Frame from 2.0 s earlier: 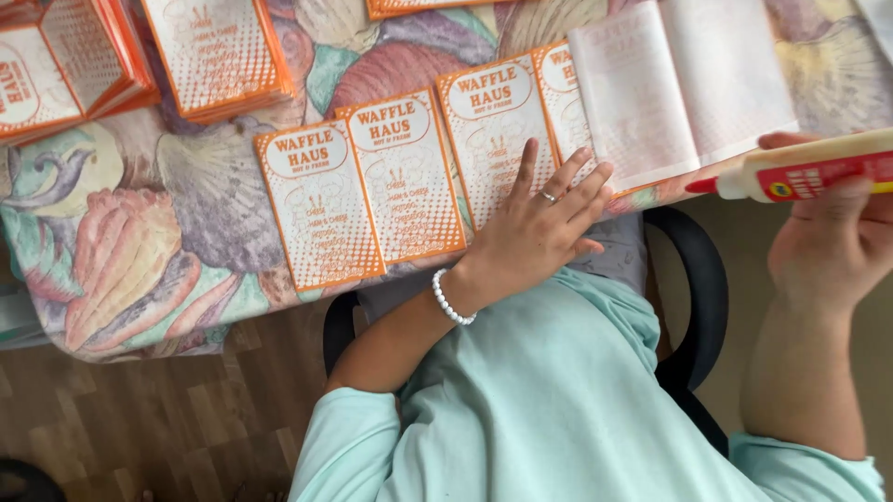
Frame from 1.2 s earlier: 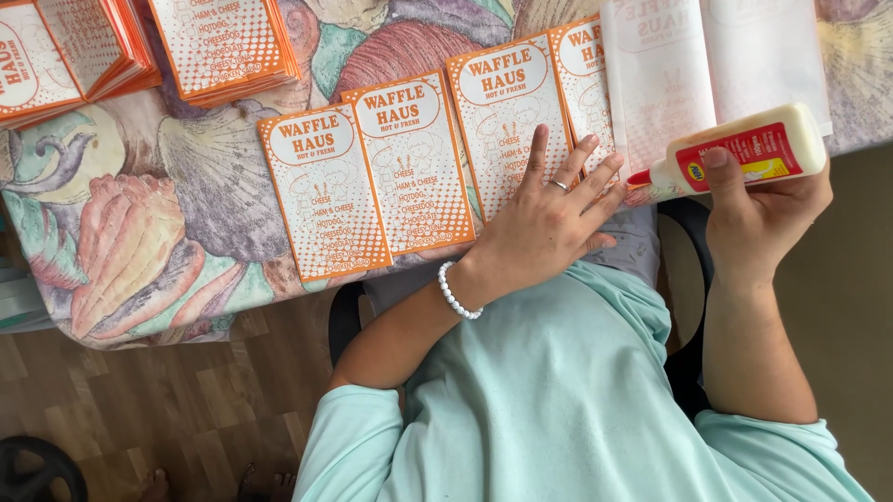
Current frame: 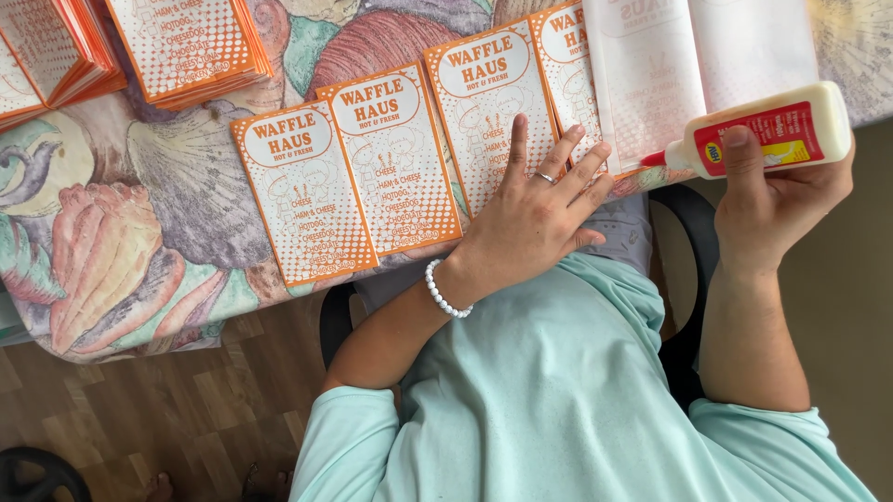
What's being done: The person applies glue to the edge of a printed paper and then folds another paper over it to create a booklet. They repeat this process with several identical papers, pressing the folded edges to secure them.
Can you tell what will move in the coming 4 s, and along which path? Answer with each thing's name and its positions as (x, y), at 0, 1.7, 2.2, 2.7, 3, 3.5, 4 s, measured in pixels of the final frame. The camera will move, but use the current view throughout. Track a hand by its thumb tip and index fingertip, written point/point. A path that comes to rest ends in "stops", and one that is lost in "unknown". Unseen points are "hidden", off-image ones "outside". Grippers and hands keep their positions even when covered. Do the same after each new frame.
white glue bottle with red nozzle: (760, 137) hidden (858, 144) (717, 122) (717, 103) (710, 62) (700, 21)

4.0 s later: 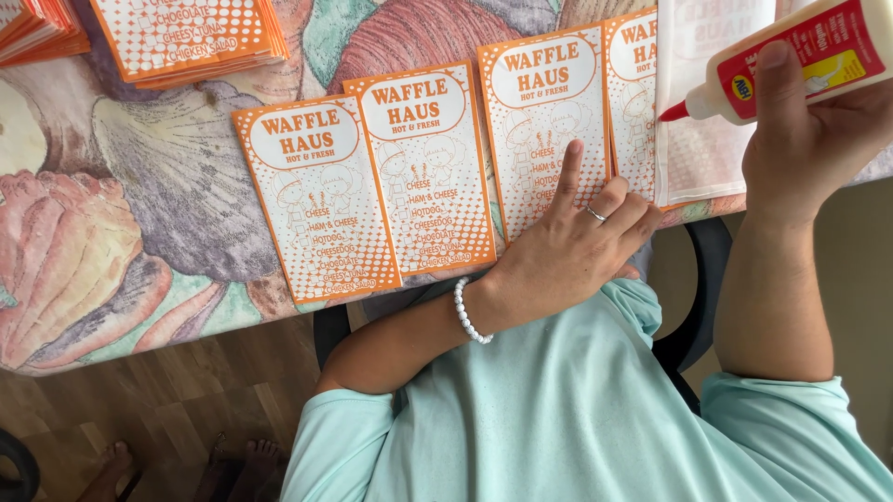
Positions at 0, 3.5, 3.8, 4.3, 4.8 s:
white glue bottle with red nozzle: (795, 59) outside stops
folded Waffle Haus printed paper: (712, 91) (712, 91) (756, 101) (815, 165) (760, 319)
left hand: (633, 272)/(658, 204) (795, 204)/(789, 172) (802, 35)/outside outside (850, 287)/outside
right hand: (770, 42)/(802, 41) outside (847, 206)/(823, 235) outside outside/(891, 207)

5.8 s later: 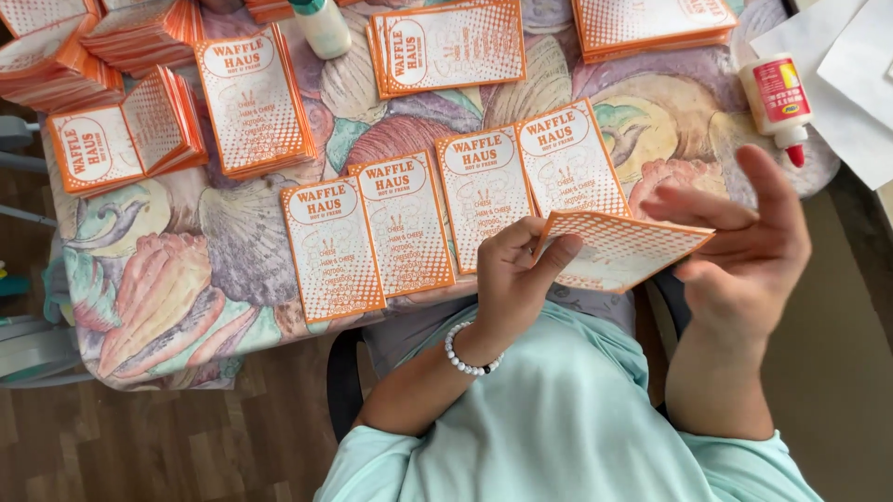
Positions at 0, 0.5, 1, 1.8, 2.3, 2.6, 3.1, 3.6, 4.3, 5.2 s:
folded Waffle Haus printed paper: (621, 250) (627, 238) (614, 256) (602, 258) (601, 251) (582, 248) (591, 247) (601, 239) (590, 248) (528, 216)
left hand: (575, 241)/(564, 255) (576, 226)/(577, 217) (563, 238)/(561, 234) (572, 252)/(570, 248) (553, 259)/(544, 227) (568, 240)/(568, 236) (525, 237)/(523, 227) (507, 229)/(508, 225) (506, 235)/(507, 234) (478, 224)/(482, 225)
right hand: (687, 278)/(752, 152) (660, 231)/(752, 163) (700, 221)/(741, 192) (685, 236)/(694, 244) (652, 234)/(664, 238) (641, 231)/(632, 197) (678, 240)/(727, 169) (701, 224)/(783, 163) (711, 230)/(770, 155) unknown

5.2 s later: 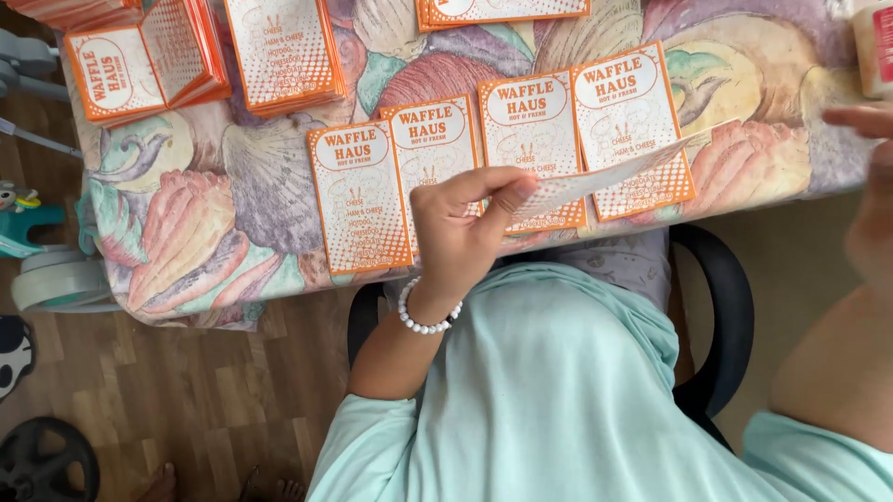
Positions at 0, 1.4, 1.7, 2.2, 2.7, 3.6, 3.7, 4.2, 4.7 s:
folded Waffle Haus printed paper: (611, 174) (708, 116) (770, 110) (766, 100) stops
folded Waffle Haus printed paper: (632, 125) (632, 125) (649, 123) (683, 130) (706, 126) (620, 126) (622, 129) (603, 132) (602, 134)
left hand: (526, 182)/(529, 184) (567, 184)/(563, 163) (675, 231)/(672, 176) (682, 191)/(682, 190) (653, 187)/(639, 185) (578, 213)/(575, 181) (579, 214)/(574, 181) (577, 216)/(559, 180) (580, 221)/(562, 184)

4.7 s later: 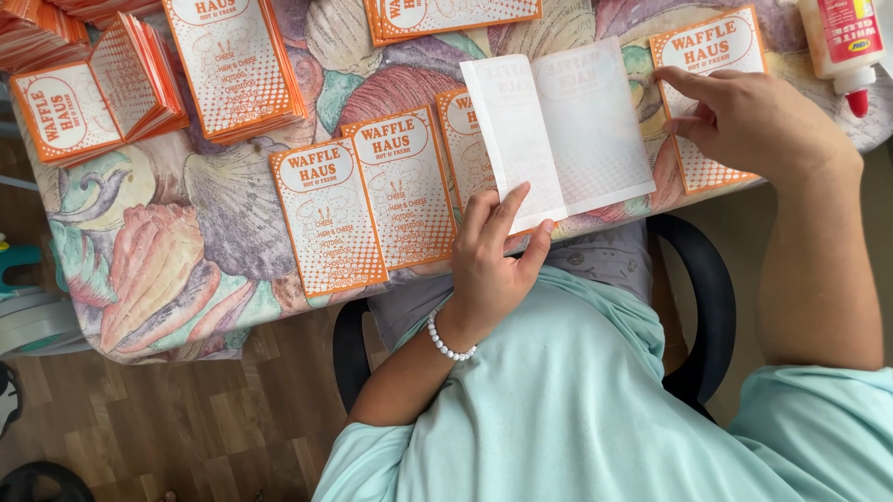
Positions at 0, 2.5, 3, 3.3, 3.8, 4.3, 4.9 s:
white glue bottle with red nozzle: (844, 35) (830, 214) (611, 188) (602, 189) (603, 190) (627, 186) (703, 173)
folded Waffle Haus printed paper: (555, 135) (588, 123) stops
left hand: (546, 222)/(525, 186) (521, 273)/(514, 230) (513, 276)/(515, 230) stops
right hand: (679, 120)/(659, 72) (846, 244)/(845, 196) (588, 183)/(603, 200) (580, 183)/(595, 197) (584, 186)/(597, 203) (611, 179)/(625, 205) (683, 169)/(710, 186)

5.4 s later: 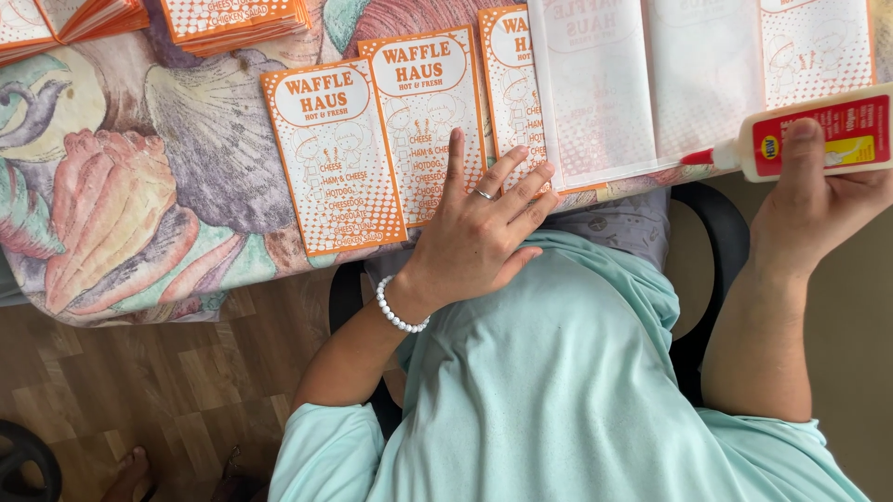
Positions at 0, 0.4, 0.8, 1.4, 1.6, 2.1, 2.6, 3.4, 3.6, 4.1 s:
white glue bottle with red nozzle: (816, 137) (849, 132) (861, 130) (854, 137) (703, 129) (652, 118) (653, 81) (647, 12) outside outside
left hand: (537, 252)/(558, 195) (536, 250)/(558, 195) (536, 252)/(558, 194) (539, 257)/(556, 192) (542, 256)/(556, 192) (536, 244)/(550, 188) (530, 226)/(546, 192) (523, 216)/(539, 191) stops
right hand: (803, 116)/(813, 129) (871, 113)/(866, 105) (883, 115)/outside (856, 126)/(847, 107) (672, 123)/(695, 129) (618, 117)/(643, 136) (623, 79)/(651, 110) (612, 5)/(636, 23) outside outside

